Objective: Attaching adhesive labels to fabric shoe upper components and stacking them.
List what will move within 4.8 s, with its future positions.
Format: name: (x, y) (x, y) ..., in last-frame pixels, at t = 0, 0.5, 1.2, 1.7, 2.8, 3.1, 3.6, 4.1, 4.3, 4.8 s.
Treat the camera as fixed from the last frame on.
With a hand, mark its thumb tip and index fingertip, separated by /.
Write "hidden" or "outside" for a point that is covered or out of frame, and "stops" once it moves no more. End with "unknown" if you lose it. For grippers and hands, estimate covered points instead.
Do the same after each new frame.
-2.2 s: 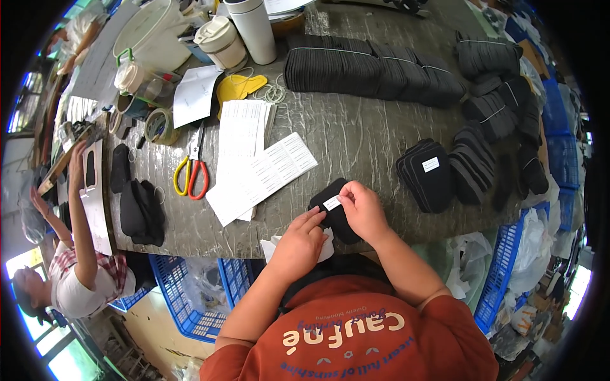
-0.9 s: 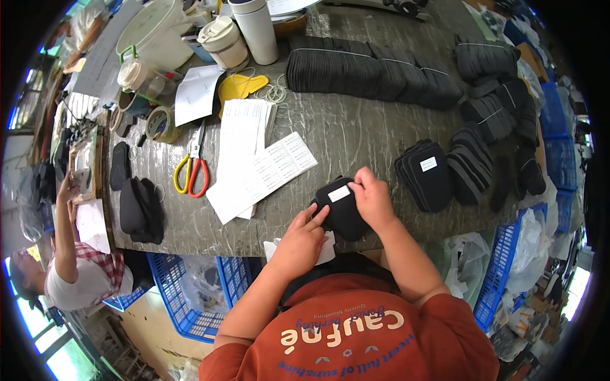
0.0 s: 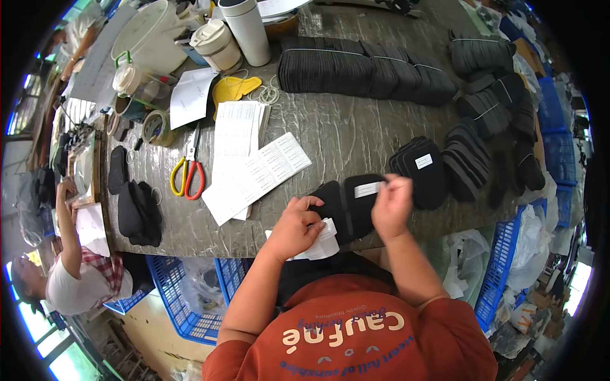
white label backing sheet: (317, 243) (329, 243) (296, 256) (295, 256) (327, 247) (314, 254) (310, 260) (294, 258) stops
black fabric shoe piece: (365, 203) (428, 172) (428, 172) (428, 172) hidden hidden hidden hidden hidden hidden
black fabric shoe piece: (329, 202) (329, 202) (329, 202) (329, 210) (427, 172) stops
small white label: (367, 190) (428, 154) (428, 154) (428, 154) hidden hidden hidden hidden hidden hidden
small white label: hidden (329, 219) (326, 204) (326, 202) (429, 159) stops
small white label: hidden hidden hidden hidden (325, 223) (313, 224) (322, 233) (325, 208) stops
left hand: (320, 226)/(317, 226) (319, 224)/(317, 228) (323, 242)/(318, 239) (323, 240)/(319, 235) (318, 231)/(314, 235) (306, 228)/(303, 237) (304, 231)/(298, 247) (329, 245)/(317, 243) stops
right hand: (383, 182)/(389, 185) (341, 222)/(343, 216) (332, 201)/(333, 200) (332, 199)/(338, 190) (400, 187)/(402, 182) (336, 220)/(342, 218) (331, 225)/(336, 226) (330, 201)/(333, 200) (330, 201)/(333, 199) (329, 200)/(335, 188)

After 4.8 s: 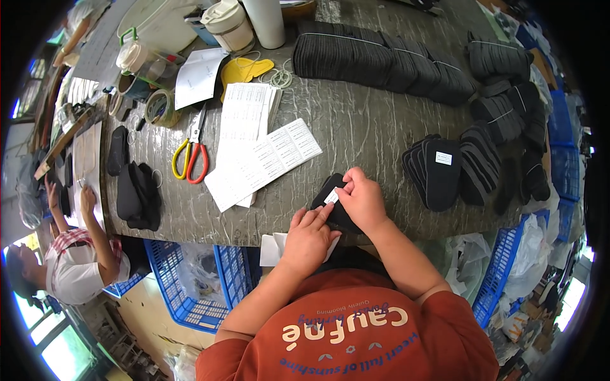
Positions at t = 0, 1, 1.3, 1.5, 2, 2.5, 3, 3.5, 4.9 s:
white label backing sheet: (294, 250) (330, 223) (321, 227) (318, 233) (321, 252) (298, 255) (296, 255) (301, 255) (297, 258)
black fabric shoe piece: (336, 202) (440, 176) (440, 176) (440, 176) (440, 176) (440, 176) (440, 176) (440, 176) hidden
black fabric shoe piece: hidden (343, 192) (343, 192) (343, 192) (343, 192) (343, 192) (337, 200) (343, 203) (442, 175)
small white label: (333, 196) (440, 164) (440, 164) (440, 164) (440, 164) (440, 164) (440, 164) (440, 164) hidden
small white label: hidden hidden hidden hidden (337, 202) (333, 194) (333, 191) (338, 190) (439, 161)
left hand: (335, 236)/(324, 233) (316, 188)/(316, 201) (321, 217)/(318, 209) (317, 217)/(313, 217) (317, 234)/(310, 233) (326, 233)/(320, 232) (329, 231)/(323, 226) (326, 234)/(320, 232) (329, 238)/(321, 237)
right hand: (337, 191)/(344, 179) (336, 227)/(340, 208) (335, 225)/(338, 208) (335, 224)/(341, 211) (342, 200)/(347, 198) (338, 189)/(340, 187) (338, 186)/(345, 175) (351, 181)/(359, 178) (338, 197)/(340, 194)

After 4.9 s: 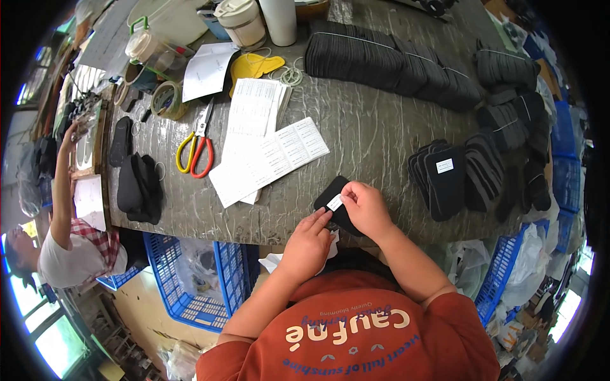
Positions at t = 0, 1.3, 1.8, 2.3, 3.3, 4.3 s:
white label backing sheet: (299, 258) (300, 261) (326, 243) (323, 238) (326, 248) (331, 242)
black fabric shoe piece: (339, 206) (343, 205) (339, 193) (447, 178) stops
small white label: (335, 202) (338, 195) (336, 196) (445, 158) stops
left hand: (331, 239)/(324, 238) (327, 236)/(322, 235) (327, 218)/(326, 214) (328, 208)/(325, 210) (328, 226)/(323, 225) (324, 226)/(322, 224)
right hand: (343, 198)/(345, 195) (349, 184)/(356, 181) (351, 194)/(352, 193) (459, 168)/(469, 163) (345, 186)/(347, 184) (348, 180)/(354, 174)

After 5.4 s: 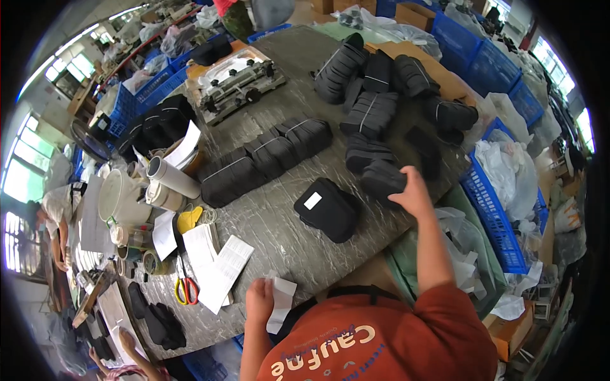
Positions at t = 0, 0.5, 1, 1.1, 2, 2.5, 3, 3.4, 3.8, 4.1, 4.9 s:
white label backing sheet: (281, 302) (255, 305) (268, 312) (270, 318) (254, 310) (254, 308) (278, 312) (287, 292) (437, 234) (455, 254) hidden
black fabric shoe piece: (385, 179) (292, 281) (248, 274) (248, 274) (248, 274) (264, 272) (279, 266) (326, 203) (332, 198) stops
stack of plain black fabric pieces: (384, 184) (303, 282) (280, 271) stops
small white label: hidden hidden (262, 299) (265, 300) (281, 269) (280, 267) (282, 255) (315, 196) (322, 192) stops
left hand: (268, 281)/(265, 289) (235, 291)/(240, 300) (261, 307)/(263, 312) (265, 306)/(266, 309) (285, 300)/(281, 297) (285, 298)/(282, 296) (283, 299)/(280, 300) (274, 278)/(275, 280) (306, 253)/(309, 253) (248, 200)/(257, 200) (138, 234)/(145, 217)
right hand: (391, 197)/(402, 170) (298, 277)/(272, 270) (264, 298)/(261, 292) (268, 298)/(266, 293) (283, 263)/(285, 261) (284, 263)/(287, 251) (288, 245)/(291, 242) (308, 232)/(316, 206) (452, 247)/(457, 246) (425, 244)/(430, 240) (245, 284)/(241, 288)

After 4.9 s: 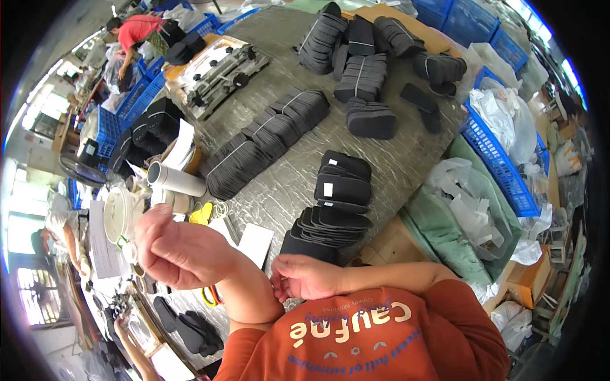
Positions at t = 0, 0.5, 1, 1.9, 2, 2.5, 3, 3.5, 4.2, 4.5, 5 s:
stack of labeled black fabric pieces: (335, 205) (330, 198) (325, 213) (347, 209) (347, 207) (348, 217) (353, 202) (352, 205) (348, 203) stops
left hand: (155, 245)/(158, 224) (335, 268)/(335, 261) (307, 227)/(289, 212) (335, 221)/(313, 199) (339, 219)/(314, 197) (327, 171)/(305, 168) (334, 202)/(326, 192) (325, 195)/(328, 190) (335, 217)/(316, 195) (336, 211)/(309, 190) (331, 207)/(318, 187)
right hand: (274, 270)/(270, 277) (338, 225)/(334, 182) (343, 230)/(319, 199) (363, 231)/(338, 195) (363, 229)/(339, 192) (363, 232)/(341, 201) (370, 233)/(351, 191) (372, 230)/(346, 185) (364, 227)/(341, 185) (364, 228)/(339, 188) (362, 227)/(345, 182)

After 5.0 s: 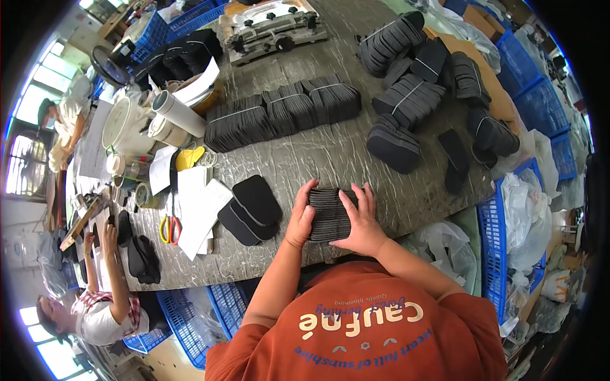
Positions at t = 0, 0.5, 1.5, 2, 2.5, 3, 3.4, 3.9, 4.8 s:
stack of labeled black fabric pieces: (330, 214) (330, 214) (308, 200) (293, 192) (337, 204) (303, 201) (261, 191) (274, 176) (357, 224)
yellow shoe-shaped template: (189, 158) (189, 158) (207, 155) (216, 141) (217, 146) (209, 142) (192, 151) (187, 136) (180, 110)
left hand: (311, 210)/(313, 183) (330, 216)/(317, 186) (202, 155)/(201, 155) (219, 142)/(218, 142) (215, 141)/(213, 141) (215, 146)/(214, 145) (240, 173)/(247, 161) (241, 257)/(267, 226) (171, 122)/(167, 122)
right hand: (333, 243)/(339, 193) (341, 241)/(339, 188) (329, 222)/(315, 192) (321, 215)/(299, 185) (360, 223)/(342, 200) (338, 222)/(323, 198) (295, 215)/(281, 180) (292, 197)/(305, 136) (362, 240)/(360, 213)

